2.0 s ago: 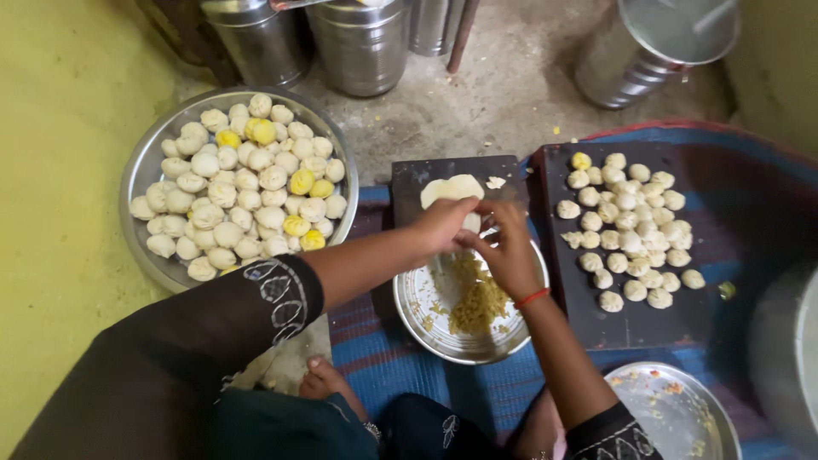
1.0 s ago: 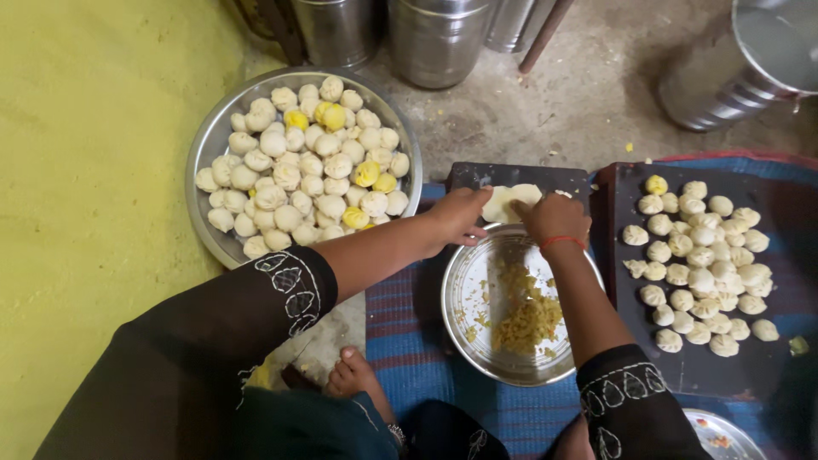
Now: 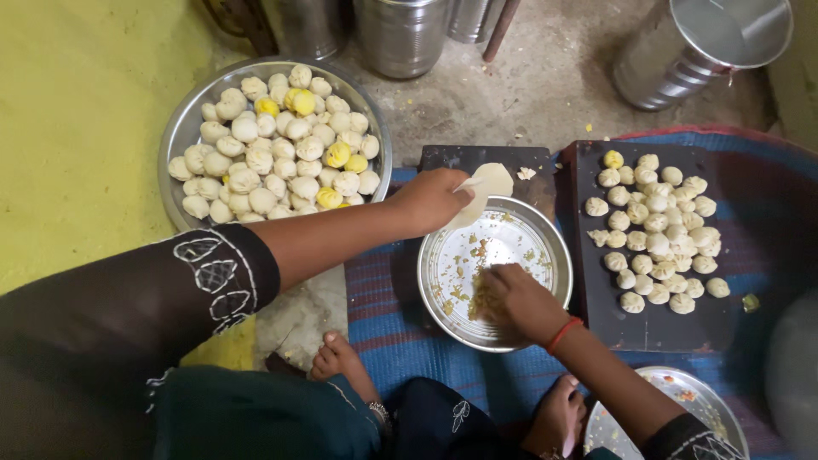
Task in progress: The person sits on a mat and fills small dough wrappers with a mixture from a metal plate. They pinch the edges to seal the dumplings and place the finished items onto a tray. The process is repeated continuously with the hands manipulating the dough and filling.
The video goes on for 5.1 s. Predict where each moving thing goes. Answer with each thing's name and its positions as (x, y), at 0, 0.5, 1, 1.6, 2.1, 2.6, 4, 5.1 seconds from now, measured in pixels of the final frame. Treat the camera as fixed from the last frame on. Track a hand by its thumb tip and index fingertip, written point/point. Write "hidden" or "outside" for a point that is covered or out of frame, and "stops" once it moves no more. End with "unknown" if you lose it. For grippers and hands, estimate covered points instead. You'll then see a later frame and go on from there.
round dough wrapper / dumpling: (467, 204) (489, 219) (480, 215) (493, 236) (500, 240) (504, 233) (500, 256) (504, 258)
pinch of yellow filling: hidden (477, 272) (497, 262) (502, 235) (496, 237) (495, 236) (495, 255) (497, 255)
left hand: (472, 193)/(468, 199) (487, 209)/(492, 208) (473, 198)/(486, 200) (487, 221)/(501, 227) (492, 233)/(508, 230) (492, 223)/(511, 226) (500, 243)/(508, 244) (503, 240)/(503, 250)
right hand: (490, 309)/(483, 272) (497, 288)/(478, 264) (505, 271)/(503, 255) (505, 250)/(504, 218) (505, 246)/(509, 234) (525, 260)/(526, 243) (514, 255)/(517, 252) (521, 260)/(521, 259)

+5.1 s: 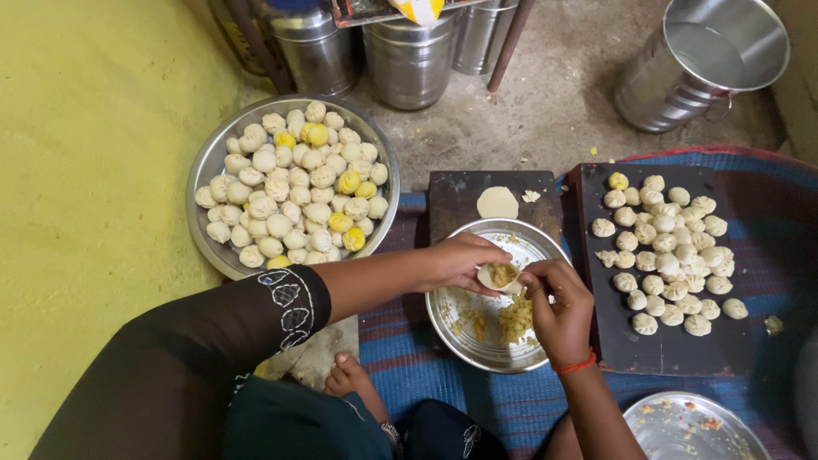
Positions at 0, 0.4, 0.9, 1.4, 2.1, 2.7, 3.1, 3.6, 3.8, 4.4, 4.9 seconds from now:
pinch of yellow filling: (502, 273) (507, 255) hidden hidden hidden hidden hidden hidden hidden hidden hidden
left hand: (507, 258)/(509, 268) (507, 262)/(507, 251) (507, 270)/(512, 255) (509, 269)/(521, 259) (510, 263)/(520, 257) (504, 274)/(510, 275) (498, 259)/(504, 267) (499, 265)/(499, 270) (513, 253)/(515, 268) (504, 222)/(519, 264) (502, 220)/(510, 251)
right hand: (525, 277)/(525, 277) (523, 275)/(526, 268) (520, 273)/(522, 270) (523, 276)/(529, 260) (521, 276)/(530, 257) (511, 280)/(516, 271) (507, 278)/(513, 272) (497, 280)/(507, 270) (512, 271)/(516, 269) (511, 274)/(518, 269) (500, 280)/(503, 262)

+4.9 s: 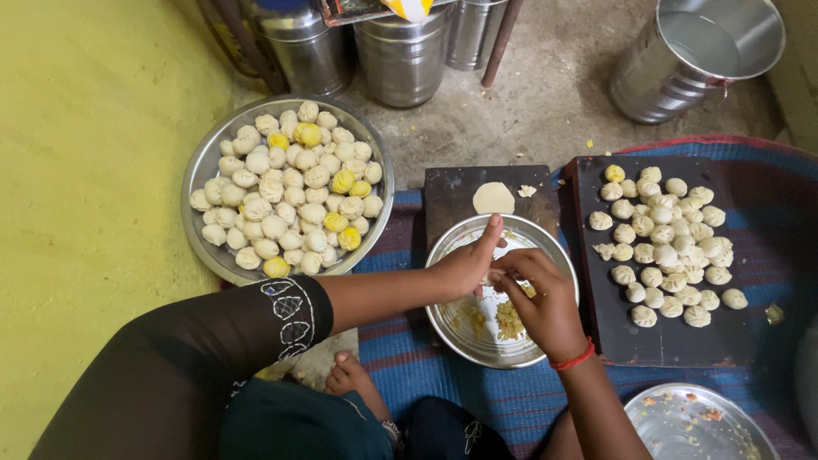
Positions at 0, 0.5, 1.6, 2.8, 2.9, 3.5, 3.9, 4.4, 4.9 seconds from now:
round dough wrapper / dumpling: (493, 275) (490, 274) (499, 269) (484, 239) (484, 240) (512, 256) (711, 277) hidden hidden
left hand: (496, 218)/(506, 248) (493, 219)/(511, 263) (514, 257)/(513, 265) (501, 225)/(506, 231) (500, 226)/(506, 227) (480, 214)/(489, 241) (471, 216)/(473, 246) (462, 215)/(472, 242) (450, 212)/(467, 245)
right hand: (495, 278)/(497, 260) (503, 277)/(502, 264) (521, 265)/(522, 253) (529, 189)/(528, 189) (530, 190)/(532, 186) (503, 267)/(510, 243) (691, 267)/(717, 273) (507, 197)/(512, 188) (502, 193)/(504, 180)

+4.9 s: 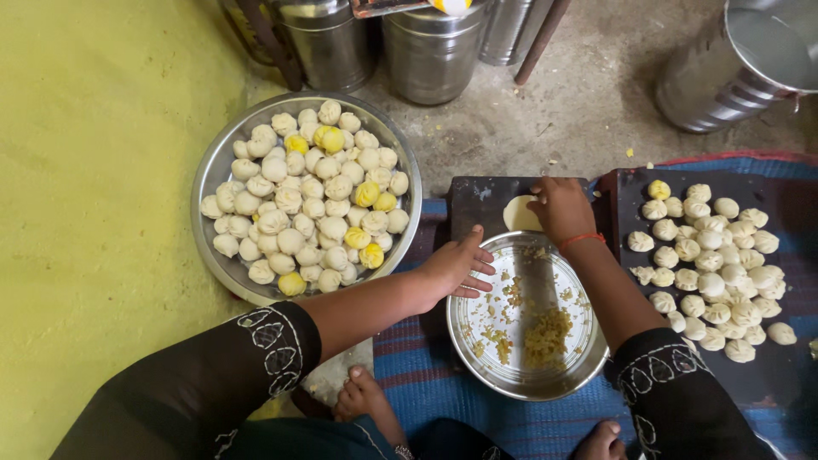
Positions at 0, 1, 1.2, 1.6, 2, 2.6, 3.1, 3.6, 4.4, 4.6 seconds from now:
round dough wrapper / dumpling: (523, 213) (489, 249) (489, 254) (489, 267) (491, 271) (495, 277) (505, 286) (516, 300) (525, 294) (523, 293)
pinch of yellow filling: hidden hidden hidden hidden hidden (538, 321) (559, 288) (524, 294) stops
left hand: (477, 228)/(492, 262) (478, 198)/(506, 224) (490, 230)/(508, 237) (491, 245)/(501, 248) (492, 248)/(500, 254) (494, 252)/(503, 258) (501, 257)/(509, 262) (510, 267)/(524, 274) (534, 282)/(538, 278) (531, 287)/(535, 280)
right hand: (533, 205)/(536, 191) (514, 251)/(511, 230) (556, 281)/(565, 271) (542, 344)/(534, 321) (540, 353)/(527, 325) (558, 333)/(532, 311) (562, 299)/(557, 272) (531, 306)/(531, 284) (550, 312)/(553, 289) (543, 305)/(541, 294)

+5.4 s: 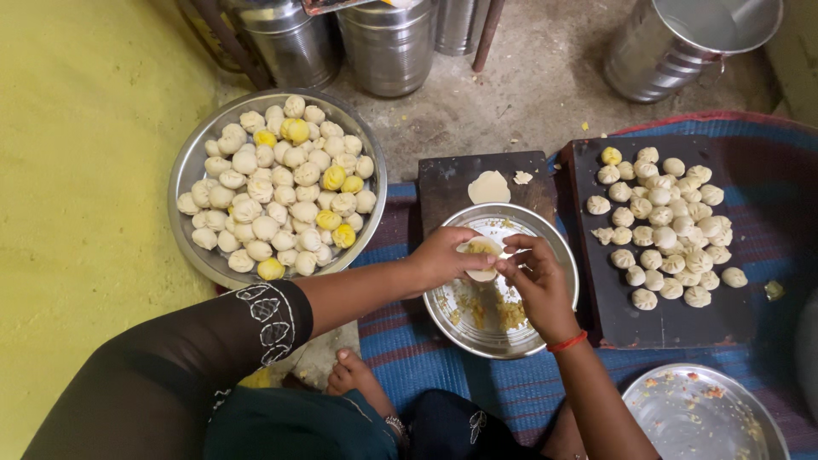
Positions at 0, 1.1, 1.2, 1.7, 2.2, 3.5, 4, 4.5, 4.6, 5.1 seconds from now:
pinch of yellow filling: (481, 250) (487, 265) (483, 268) (486, 242) hidden hidden hidden hidden hidden hidden
left hand: (494, 260)/(495, 254) (487, 262)/(493, 259) (486, 259)/(491, 259) (491, 253)/(498, 240) (488, 257)/(493, 235) (485, 258)/(493, 259) (487, 259)/(489, 263) (486, 252)/(489, 264) (497, 235)/(499, 260) (481, 209)/(503, 251)

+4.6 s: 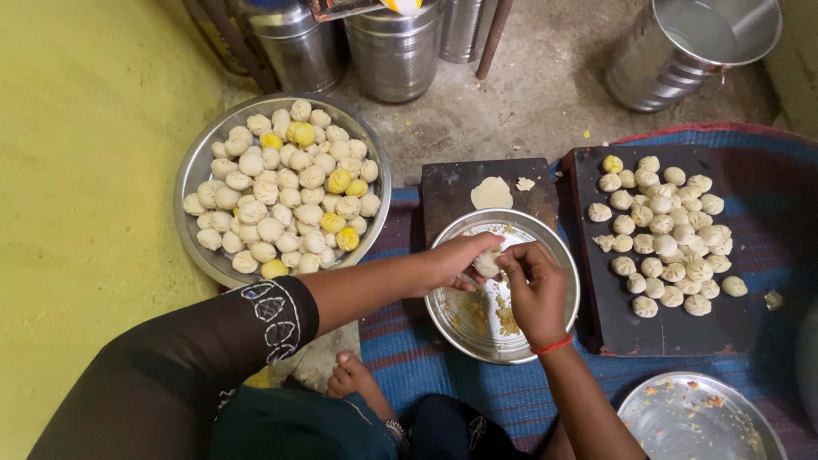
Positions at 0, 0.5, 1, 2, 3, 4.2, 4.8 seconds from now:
round dough wrapper / dumpling: (487, 263) (485, 264) (478, 270) (478, 253) (490, 266) (471, 230) (611, 242)
left hand: (499, 239)/(500, 264) (482, 213)/(504, 255) (473, 212)/(496, 240) (480, 200)/(499, 238) (503, 252)/(506, 264) (476, 222)/(484, 214) (472, 206)/(476, 227)
right hand: (499, 259)/(502, 260) (494, 260)/(498, 259) (488, 273)/(486, 257) (492, 257)/(488, 245) (508, 264)/(507, 250) (523, 186)/(527, 175) (601, 246)/(618, 232)

